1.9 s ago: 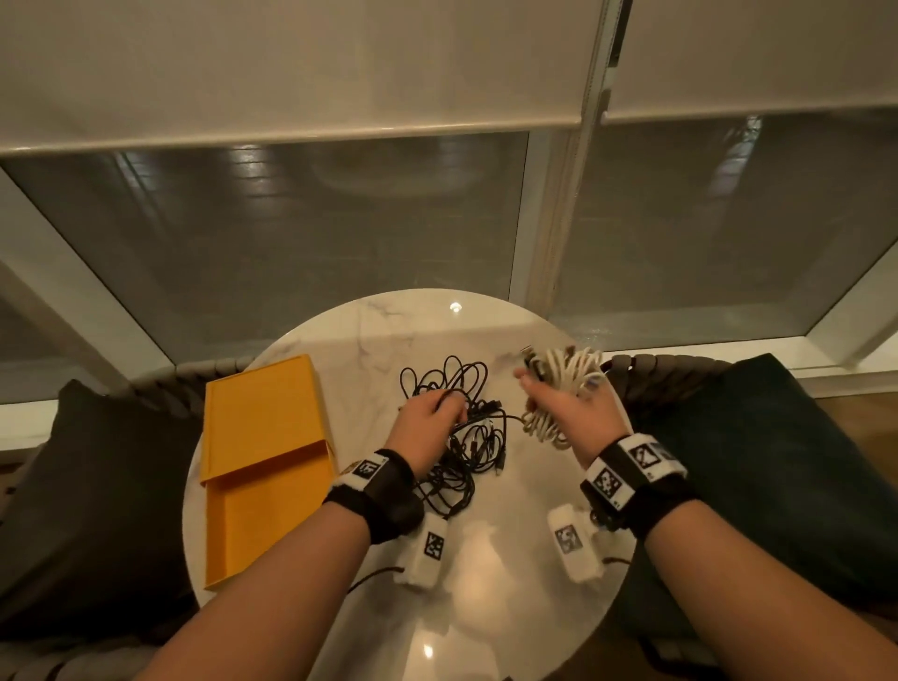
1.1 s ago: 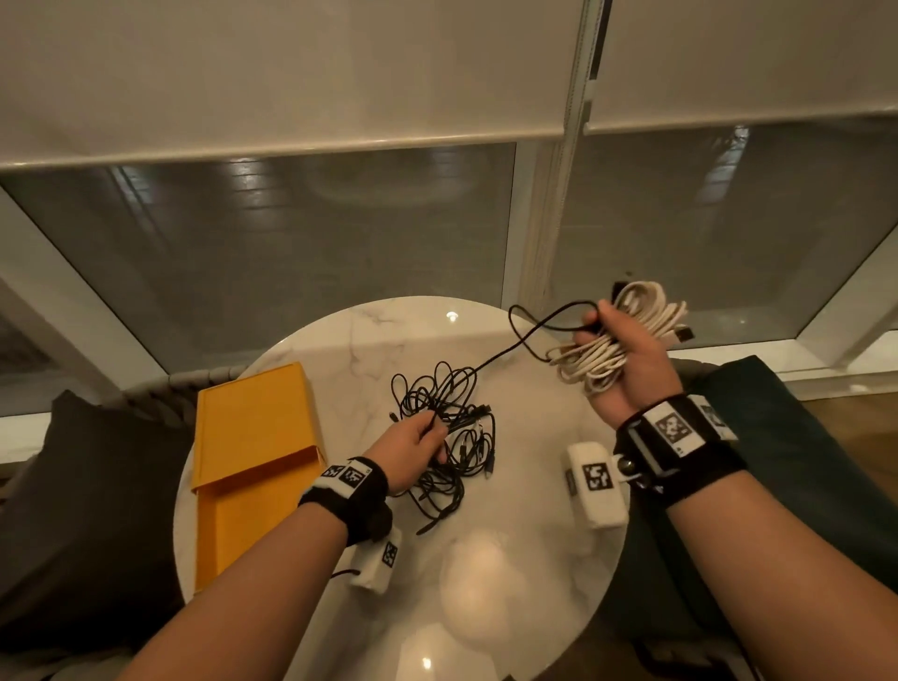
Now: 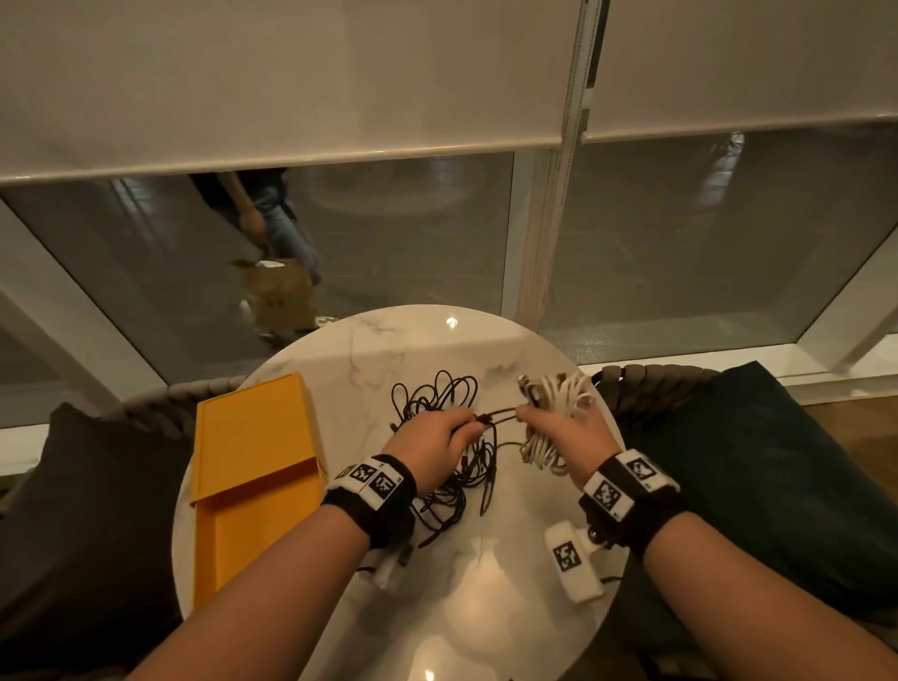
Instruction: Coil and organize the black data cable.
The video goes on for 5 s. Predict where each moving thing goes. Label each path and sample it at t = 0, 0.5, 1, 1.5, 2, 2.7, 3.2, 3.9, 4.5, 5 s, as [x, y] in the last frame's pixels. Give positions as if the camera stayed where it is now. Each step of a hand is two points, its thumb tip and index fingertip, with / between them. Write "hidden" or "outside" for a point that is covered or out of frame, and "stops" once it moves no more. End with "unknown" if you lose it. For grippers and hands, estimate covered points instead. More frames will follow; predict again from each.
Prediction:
bundle of coiled white cables: [556, 411] [618, 368] [557, 437] [513, 411] [527, 433] [534, 407] [494, 398] [528, 437] [558, 395] [543, 390]
black data cable: [491, 418] [506, 383] [489, 448] [469, 444] [482, 439] [488, 466] [458, 471] [481, 479] [507, 492] [504, 490]
left hand: [480, 422]/[473, 441] [427, 391]/[430, 410] [420, 368]/[431, 375] [469, 454]/[458, 443] [469, 406]/[490, 401] [487, 402]/[497, 421] [463, 452]/[467, 465] [448, 360]/[472, 374] [502, 434]/[516, 449] [495, 446]/[502, 457]
right hand: [518, 410]/[525, 413] [583, 358]/[584, 361] [523, 430]/[535, 430] [471, 409]/[474, 411] [489, 444]/[487, 422] [501, 397]/[495, 403] [456, 410]/[460, 397] [496, 453]/[502, 448] [530, 376]/[523, 375] [518, 371]/[510, 372]

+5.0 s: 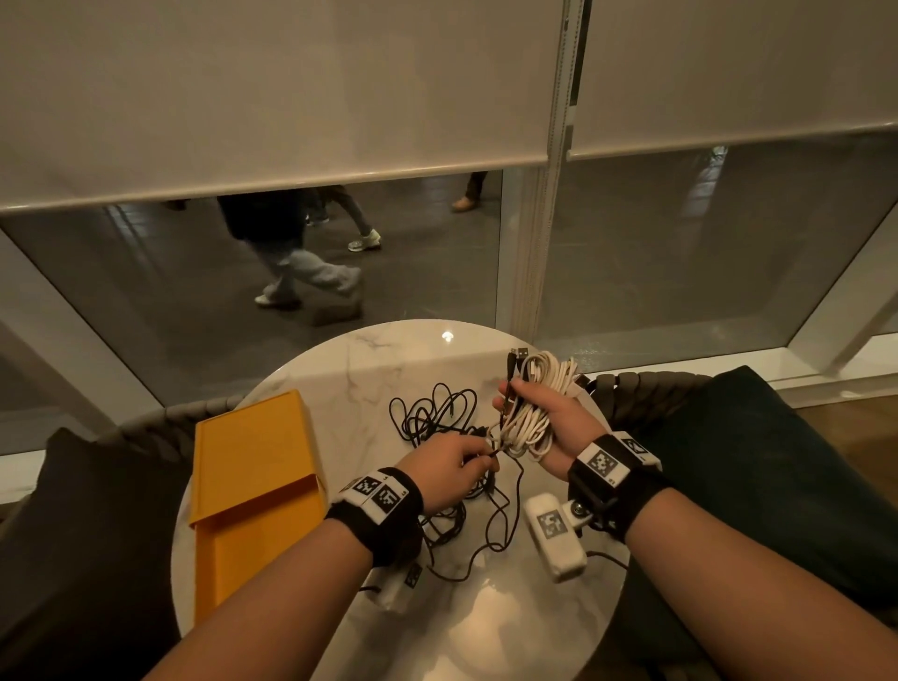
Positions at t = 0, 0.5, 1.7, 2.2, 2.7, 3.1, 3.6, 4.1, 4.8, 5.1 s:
bundle of coiled white cables: [537, 399] [518, 408] [680, 304] [659, 381] [658, 411] [660, 416] [680, 440] [695, 428] [663, 421] [588, 386]
black data cable: [502, 498] [495, 487] [493, 386] [459, 399] [408, 410] [407, 399] [441, 399] [459, 409] [473, 476] [510, 462]
left hand: [492, 455]/[500, 467] [484, 386]/[495, 343] [372, 417]/[388, 436] [310, 372]/[325, 362] [208, 343]/[215, 362] [176, 330]/[182, 346] [206, 257]/[211, 250] [213, 284]/[248, 302] [292, 288]/[307, 304] [445, 342]/[449, 311]
right hand: [512, 381]/[504, 382] [484, 404]/[476, 389] [652, 276]/[669, 294] [622, 365]/[629, 372] [624, 390]/[643, 405] [633, 403]/[659, 415] [649, 436]/[673, 440] [671, 429]/[697, 432] [630, 417]/[643, 417] [547, 377]/[552, 378]

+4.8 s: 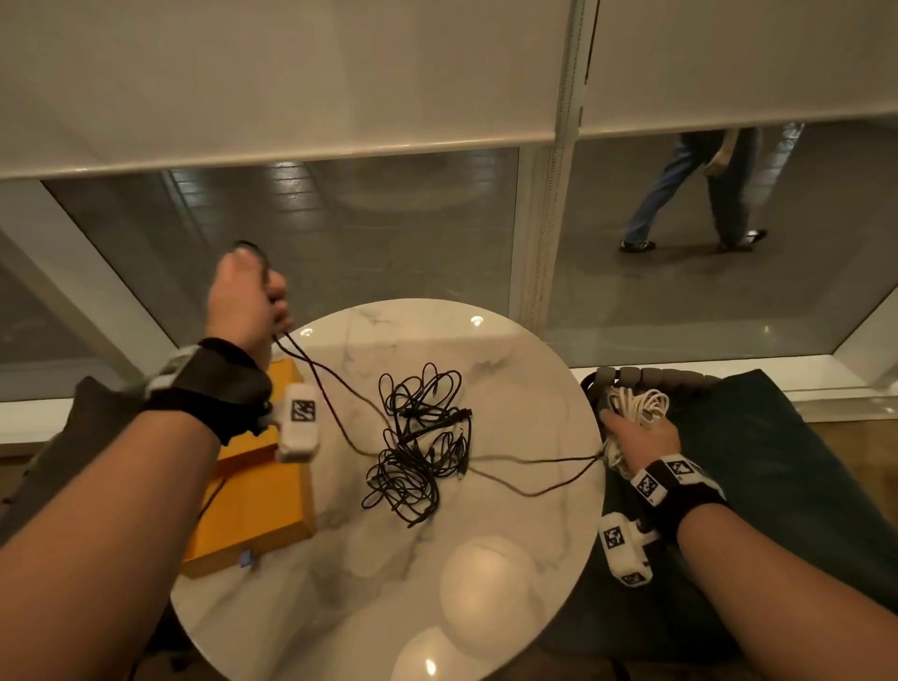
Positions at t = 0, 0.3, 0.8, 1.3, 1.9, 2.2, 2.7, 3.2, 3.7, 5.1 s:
bundle of coiled white cables: [636, 417] [543, 373] [452, 371] [449, 363] [564, 319] [593, 324] [581, 341] [523, 391] [482, 397] [525, 354]
black data cable: [421, 452] [453, 442] [416, 425] [410, 412] [445, 365] [449, 352] [434, 370] [403, 378] [411, 408] [463, 370]
left hand: [249, 257]/[259, 272] [396, 319]/[406, 288] [421, 365]/[420, 305] [417, 360]/[407, 288] [384, 385]/[380, 397] [366, 370]/[366, 387] [331, 357]/[338, 373] [312, 317]/[334, 304] [368, 321]/[380, 327] [427, 396]/[437, 400]
right hand: [601, 411]/[618, 411] [501, 361]/[511, 363] [410, 358]/[417, 343] [413, 352]/[417, 339] [535, 296]/[546, 307] [579, 292]/[571, 297] [550, 327]/[565, 340] [491, 390]/[493, 394] [443, 390]/[451, 389] [501, 325]/[496, 333]

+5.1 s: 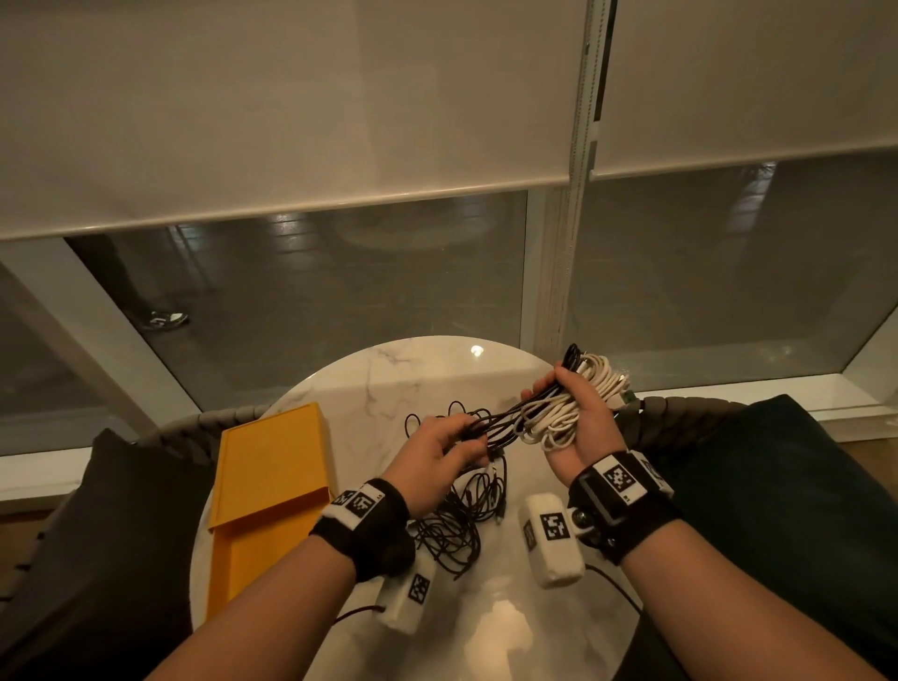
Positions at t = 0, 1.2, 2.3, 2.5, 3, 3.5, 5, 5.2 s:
bundle of coiled white cables: [578, 396] [538, 425] [510, 499] [504, 503] [550, 487] [565, 512] [550, 460] [585, 449]
black data cable: [516, 414] [506, 419] [481, 490] [476, 496] [527, 476] [541, 501] [529, 444] [562, 436]
tangled black data cable: [459, 498] [459, 498] [459, 498] [459, 498] [447, 473] [453, 479] [445, 471] [449, 471]
left hand: [480, 442]/[493, 447] [486, 404]/[495, 396] [464, 493]/[469, 479] [465, 487]/[461, 481] [462, 542]/[456, 529] [447, 544]/[443, 563] [387, 464]/[390, 439] [366, 449]/[374, 437]
right hand: [551, 367]/[547, 375] [490, 430]/[490, 409] [474, 496]/[470, 478] [464, 507]/[459, 486] [508, 480]/[516, 480] [525, 508]/[533, 512] [516, 456]/[517, 455] [549, 446]/[552, 447]

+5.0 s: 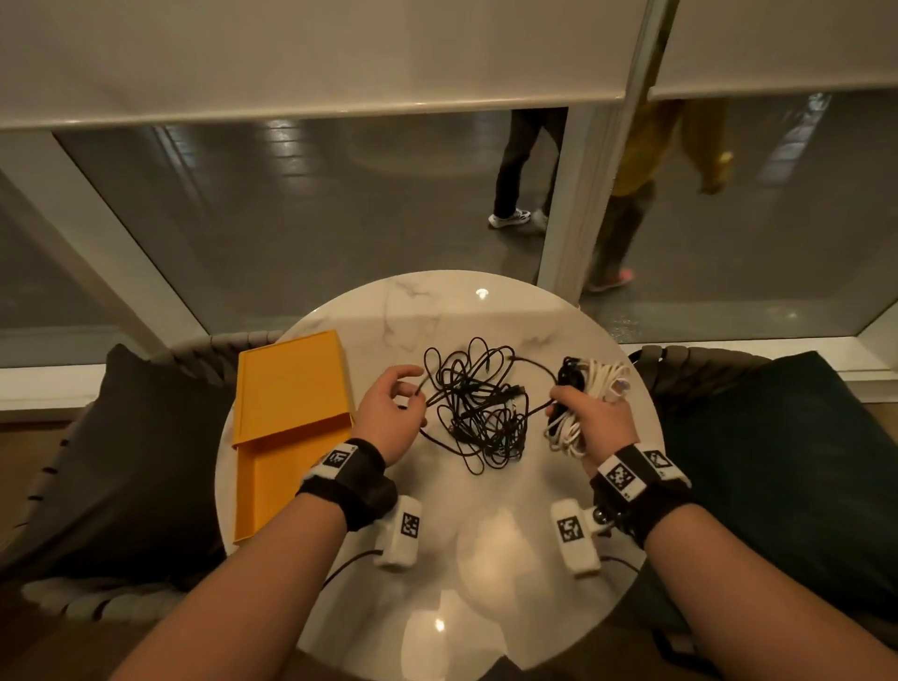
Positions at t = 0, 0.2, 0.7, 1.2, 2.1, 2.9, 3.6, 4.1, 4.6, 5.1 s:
bundle of coiled white cables: [589, 397] [627, 389] [625, 400] [607, 397] [670, 398] [631, 383] [619, 368] [655, 346] [804, 282] [617, 352]
black data cable: [568, 381] [604, 375] [599, 382] [580, 382] [644, 387] [600, 376] [589, 351] [631, 327] [798, 242] [582, 344]
tangled black data cable: [477, 403] [481, 403] [493, 410] [493, 399] [489, 399] [509, 396] [503, 393] [517, 399] [533, 415] [532, 418]
left hand: [418, 392]/[422, 368] [396, 376]/[403, 365] [417, 404]/[396, 376] [510, 450]/[522, 422] [403, 387]/[427, 370] [521, 365]/[525, 367] [566, 368]/[576, 384] [574, 387]/[565, 421] [487, 425]/[490, 445] [555, 368]/[560, 389]
right hand: [553, 392]/[554, 391] [588, 384]/[592, 385] [583, 397]/[588, 396] [563, 396]/[567, 391] [631, 396]/[647, 388] [584, 387]/[596, 370] [577, 360]/[571, 348] [615, 328]/[613, 325] [761, 240]/[772, 249] [568, 360]/[576, 345]

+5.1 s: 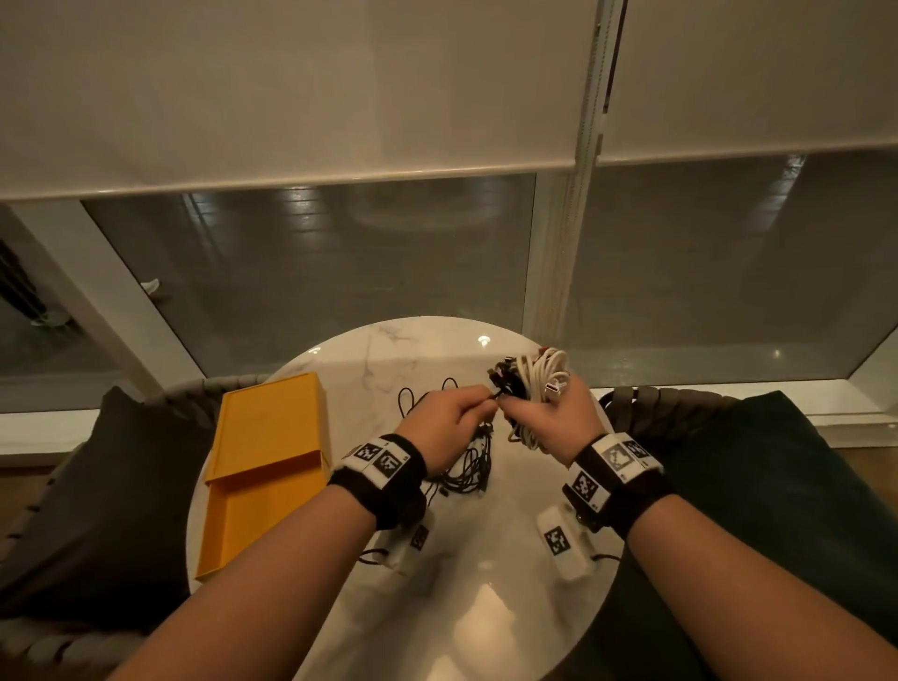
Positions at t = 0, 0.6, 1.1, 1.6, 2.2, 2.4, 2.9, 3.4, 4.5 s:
bundle of coiled white cables: [540, 386] [631, 327] [585, 390] [501, 384] [573, 357] [580, 375] [571, 405] [575, 416] [604, 391]
black data cable: [509, 379] [603, 311] [558, 386] [472, 384] [544, 346] [551, 367] [543, 398] [549, 415] [579, 388]
tangled black data cable: [456, 447] [449, 433] [449, 437] [446, 444] [444, 436] [445, 435] [440, 437] [450, 440] [439, 439]
left hand: [490, 402]/[494, 422] [443, 429]/[444, 449] [425, 384]/[435, 406] [462, 392]/[465, 414] [419, 394]/[420, 407] [401, 381]/[391, 412] [403, 402]/[380, 436] [407, 383]/[420, 400] [354, 367]/[363, 357]
right hand: [499, 394]/[503, 380] [581, 317]/[590, 318] [549, 400]/[558, 387] [472, 403]/[482, 377] [532, 358]/[539, 351] [541, 384]/[549, 375] [536, 410]/[551, 391] [545, 432]/[555, 411] [568, 399]/[589, 391]

